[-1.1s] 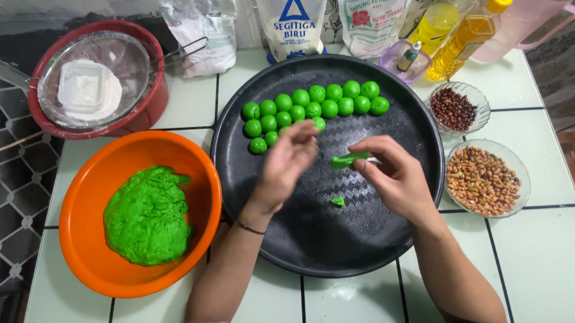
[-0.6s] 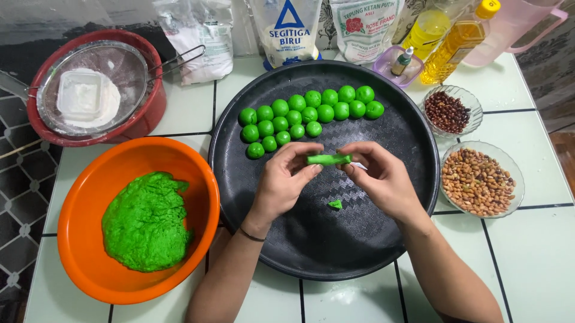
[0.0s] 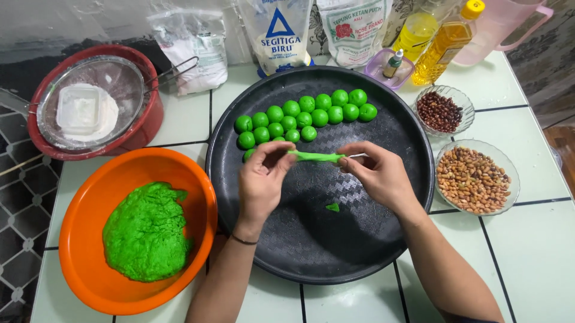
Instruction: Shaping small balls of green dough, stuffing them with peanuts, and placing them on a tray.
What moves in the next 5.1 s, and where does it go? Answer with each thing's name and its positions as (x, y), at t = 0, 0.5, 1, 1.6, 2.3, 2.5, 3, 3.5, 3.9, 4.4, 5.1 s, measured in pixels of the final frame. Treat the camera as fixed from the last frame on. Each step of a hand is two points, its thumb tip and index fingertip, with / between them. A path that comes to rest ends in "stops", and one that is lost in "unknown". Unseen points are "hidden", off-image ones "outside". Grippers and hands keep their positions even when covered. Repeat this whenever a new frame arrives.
piece of green dough: (317, 157) (327, 160) (322, 171) (324, 177) (328, 164) (322, 157) (325, 164) (320, 176) (325, 172) (307, 142) (324, 167)
left hand: (293, 154)/(289, 143) (331, 179)/(330, 173) (325, 174)/(322, 159) (325, 173)/(320, 168) (304, 172)/(305, 160) (318, 169)/(313, 151) (330, 169)/(323, 145) (324, 175)/(321, 167) (315, 177)/(312, 168) (312, 156)/(312, 147) (326, 174)/(327, 152)
right hand: (341, 164)/(339, 150) (336, 166)/(333, 151) (336, 172)/(328, 160) (332, 187)/(328, 157) (354, 164)/(347, 151) (338, 159)/(337, 139) (336, 170)/(335, 142) (329, 178)/(324, 165) (342, 168)/(338, 158) (322, 166)/(319, 142) (334, 169)/(330, 145)

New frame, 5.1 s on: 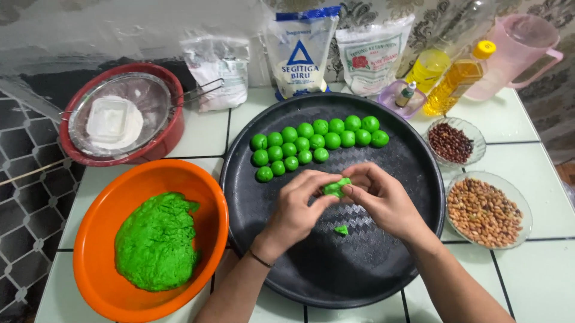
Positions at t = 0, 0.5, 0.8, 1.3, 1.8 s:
piece of green dough: (336, 188) (343, 192) (345, 195) (333, 197) (337, 198)
left hand: (338, 195)/(340, 174) (340, 198)/(336, 189) (342, 205)/(344, 182) (337, 203)/(336, 198) (324, 228)/(332, 196)
right hand: (346, 190)/(343, 167) (347, 195)/(343, 178) (350, 200)/(344, 185) (347, 203)/(343, 190) (363, 171)/(360, 160)

